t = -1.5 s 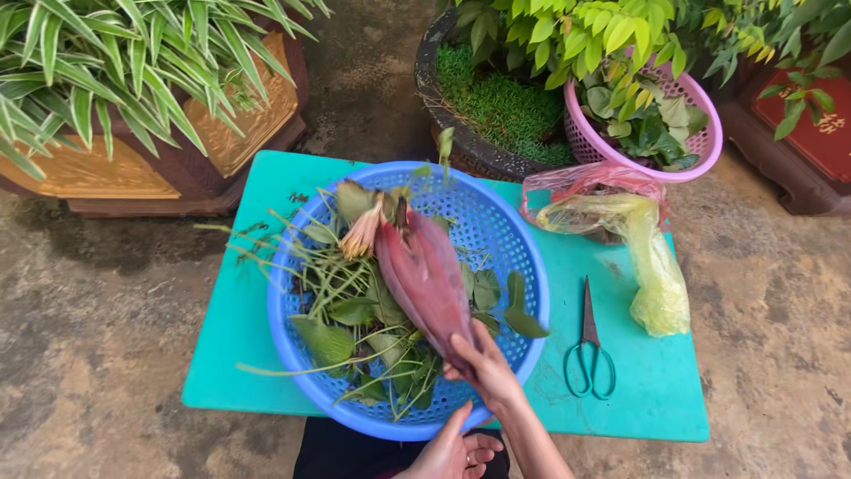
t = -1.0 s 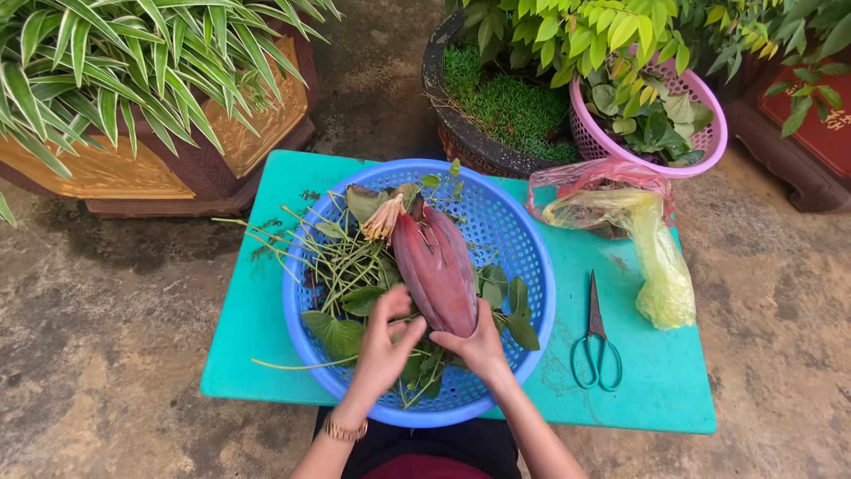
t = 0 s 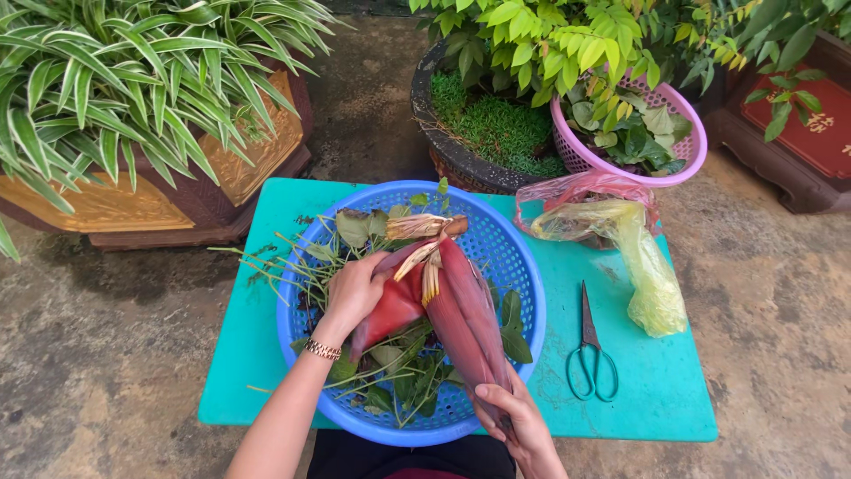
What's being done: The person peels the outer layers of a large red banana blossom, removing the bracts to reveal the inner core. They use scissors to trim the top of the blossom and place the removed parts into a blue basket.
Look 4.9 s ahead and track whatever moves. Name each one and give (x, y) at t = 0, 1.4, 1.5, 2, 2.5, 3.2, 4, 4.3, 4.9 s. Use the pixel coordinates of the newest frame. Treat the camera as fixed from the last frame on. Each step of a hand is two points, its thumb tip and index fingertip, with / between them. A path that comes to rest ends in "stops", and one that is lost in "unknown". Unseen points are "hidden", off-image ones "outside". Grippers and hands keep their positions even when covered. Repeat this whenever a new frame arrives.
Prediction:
large red banana blossom: (465, 317) (441, 346) (429, 346) (409, 329) (377, 319) (362, 364) (366, 321) (385, 323) (381, 334)
green-handled scissors: (589, 346) (589, 346) (589, 346) (594, 332) (560, 389) (496, 384) (538, 343) (575, 335) (554, 333)
purple-red bract with dried florets: (388, 313) (370, 238) (379, 232) (435, 194) (430, 198) (437, 213) (463, 230) stops
cream-yellow floret cluster: hidden hidden hidden (416, 268) (397, 279) (386, 318) (392, 292) (419, 307) (420, 319)
left hand: (389, 271)/(390, 255) (424, 363)/(415, 338) (416, 358)/(416, 339) (412, 374)/(384, 299) (374, 391)/(347, 312) (347, 436)/(327, 351) (355, 392)/(339, 313) (369, 394)/(354, 309) (379, 406)/(343, 331)
right hand: (484, 389)/(477, 356) (438, 406)/(441, 383) (419, 434)/(437, 386) (585, 372)/(607, 358) (565, 413)/(539, 392) (502, 425)/(477, 399) (521, 380)/(542, 351) (562, 353)/(587, 354) (432, 321)/(439, 302)

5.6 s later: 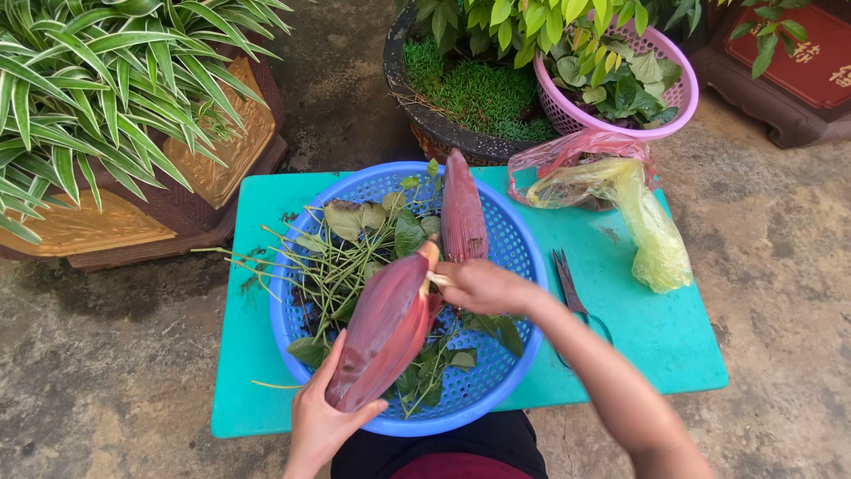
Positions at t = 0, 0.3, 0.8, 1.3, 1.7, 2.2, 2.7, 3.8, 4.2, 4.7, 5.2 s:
large red banana blossom: (383, 330) (388, 342) (390, 359) (371, 355) (415, 284) (441, 306) (445, 303) (449, 292) (486, 289) (483, 311) (476, 320)
narrow purple bract: hidden hidden hidden hidden hidden hidden hidden (417, 261) (394, 244) (386, 293) (361, 299)
cream-yellow floret cluster: (437, 279) (453, 277) (462, 268) (429, 242) hidden hidden hidden hidden hidden hidden hidden
left hand: (384, 407)/(342, 332) (378, 431)/(348, 342) (364, 441)/(371, 364) (370, 435)/(340, 361) (425, 366)/(376, 306) (425, 373)/(416, 330) (431, 366)/(419, 313) (413, 310)/(404, 248) (354, 282)/(361, 237) (418, 281)/(412, 220) (410, 265)/(411, 253)
right hand: (441, 289)/(441, 282) (462, 295)/(461, 305) (474, 272)/(436, 276) (453, 270)/(456, 248) (415, 346)/(417, 311) (456, 336)/(455, 327) (444, 358)/(457, 324) (444, 361)/(466, 309) (516, 373)/(513, 308) (500, 400)/(536, 321) (516, 426)/(500, 354)

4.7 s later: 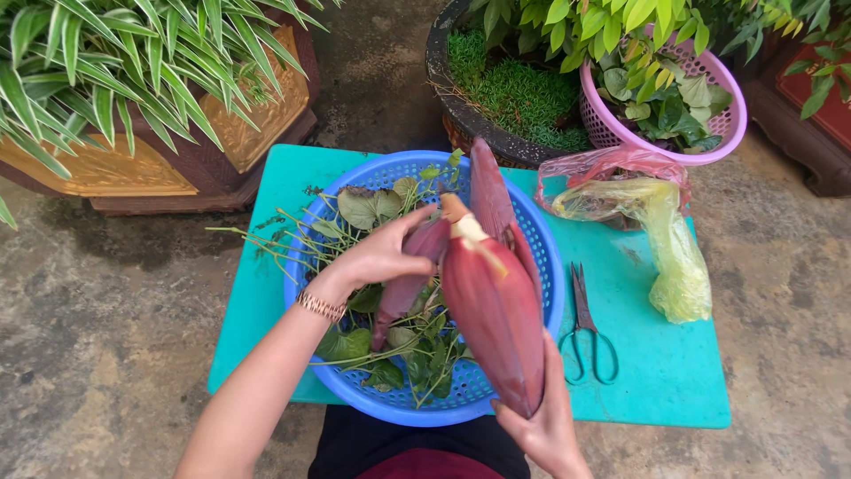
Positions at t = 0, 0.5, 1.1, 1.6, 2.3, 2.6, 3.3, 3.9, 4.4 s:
large red banana blossom: (492, 313) (484, 320) (476, 307) (420, 289) (407, 290) (401, 297) (393, 284) (410, 294) (419, 307)
narrow purple bract: (410, 277) (384, 279) hidden hidden (468, 322) stops
red bract with pale florets: hidden hidden hidden (454, 278) (430, 260) (472, 226) (457, 219) stops
left hand: (432, 272)/(433, 209) (425, 254)/(429, 243) (419, 259)/(406, 226) (436, 341)/(391, 248) (408, 303)/(382, 254) (399, 302)/(382, 251) (425, 329)/(362, 245) (439, 336)/(392, 254) (424, 353)/(409, 261)
right hand: (496, 404)/(544, 331) (510, 433)/(502, 358) (472, 400)/(521, 325) (449, 339)/(468, 293) (465, 280)/(460, 266) (536, 233)/(517, 203) (444, 277)/(436, 238) (450, 274)/(446, 244) (476, 288)/(471, 281)

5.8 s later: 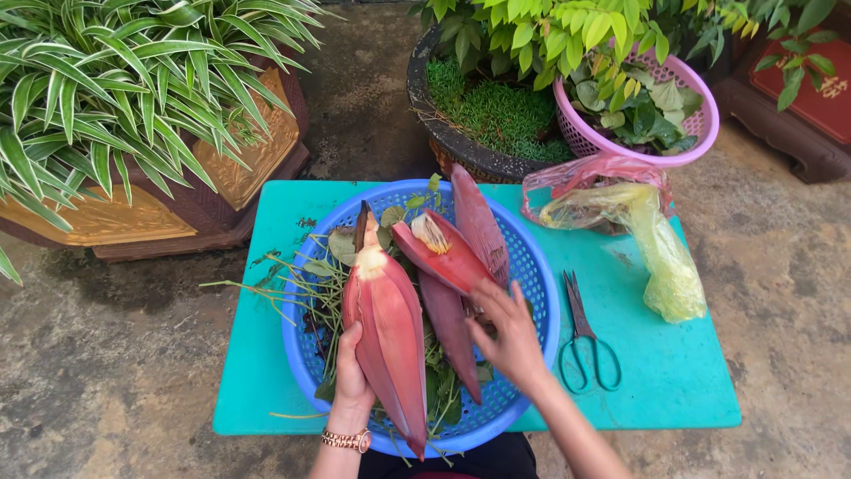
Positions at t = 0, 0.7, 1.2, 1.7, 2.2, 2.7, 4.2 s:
large red banana blossom: (387, 339) (419, 320) (437, 337) (390, 304) (381, 300) (384, 309) (392, 308)
left hand: (356, 323)/(381, 303) (448, 363)/(392, 288) (464, 376)/(407, 307) (407, 328)/(358, 269) (381, 318)/(355, 276) (377, 317)/(361, 280) (416, 343)/(358, 279)
right hand: (474, 322)/(473, 296) (462, 328)/(463, 273) (468, 329)/(469, 307) (473, 340)/(459, 297) (470, 379)/(454, 333) (468, 377)/(451, 336) (458, 364)/(456, 319)

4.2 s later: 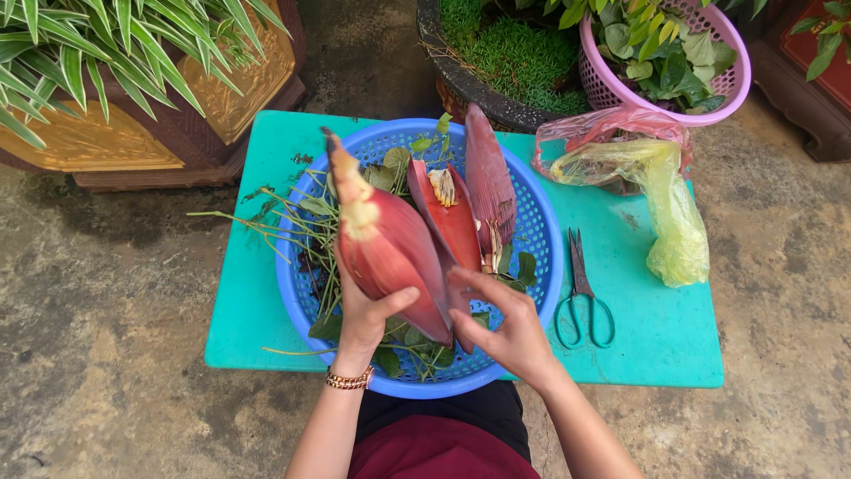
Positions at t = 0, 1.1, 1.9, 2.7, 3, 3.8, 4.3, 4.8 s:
large red banana blossom: (390, 255) (449, 275) (419, 261) (456, 257) (463, 261) (449, 266) (437, 267) (432, 269)
left hand: (413, 293)/(354, 223) (465, 316)/(436, 240) (443, 295)/(386, 212) (392, 212)/(384, 220) (403, 270)/(389, 260) (461, 359)/(445, 331) (448, 360)/(420, 308) (434, 363)/(417, 312)
right hand: (454, 317)/(456, 271) (485, 275)/(488, 250) (464, 312)/(461, 254) (463, 349)/(471, 291) (488, 332)/(470, 317) (483, 294)/(435, 306) (450, 307)/(440, 294) (438, 310)/(428, 300)

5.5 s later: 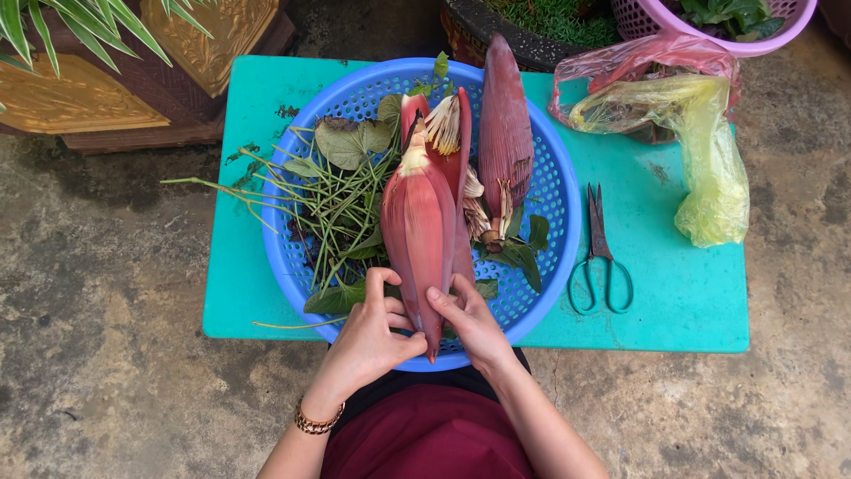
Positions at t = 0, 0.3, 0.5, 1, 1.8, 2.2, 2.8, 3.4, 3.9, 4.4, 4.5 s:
large red banana blossom: (419, 239) (412, 240) (417, 243) (424, 235) (443, 243) (439, 240) (441, 244) (428, 237) (463, 216) (457, 221) (460, 226)
left hand: (421, 337)/(396, 282) (413, 330)/(389, 279) (404, 318)/(377, 256) (398, 271)/(370, 212) (420, 258)/(399, 196) (412, 248)/(410, 193) (406, 254)/(415, 188) (399, 260)/(391, 184) (429, 249)/(429, 183) (420, 246)/(430, 162) (415, 251)/(430, 160)
right hand: (434, 292)/(429, 286) (426, 294)/(425, 288) (424, 289)/(423, 286) (424, 276)/(414, 273) (422, 308)/(457, 272) (432, 286)/(470, 252) (449, 287)/(473, 256) (431, 292)/(480, 229) (419, 257)/(502, 216) (439, 270)/(500, 215) (440, 265)/(500, 209)

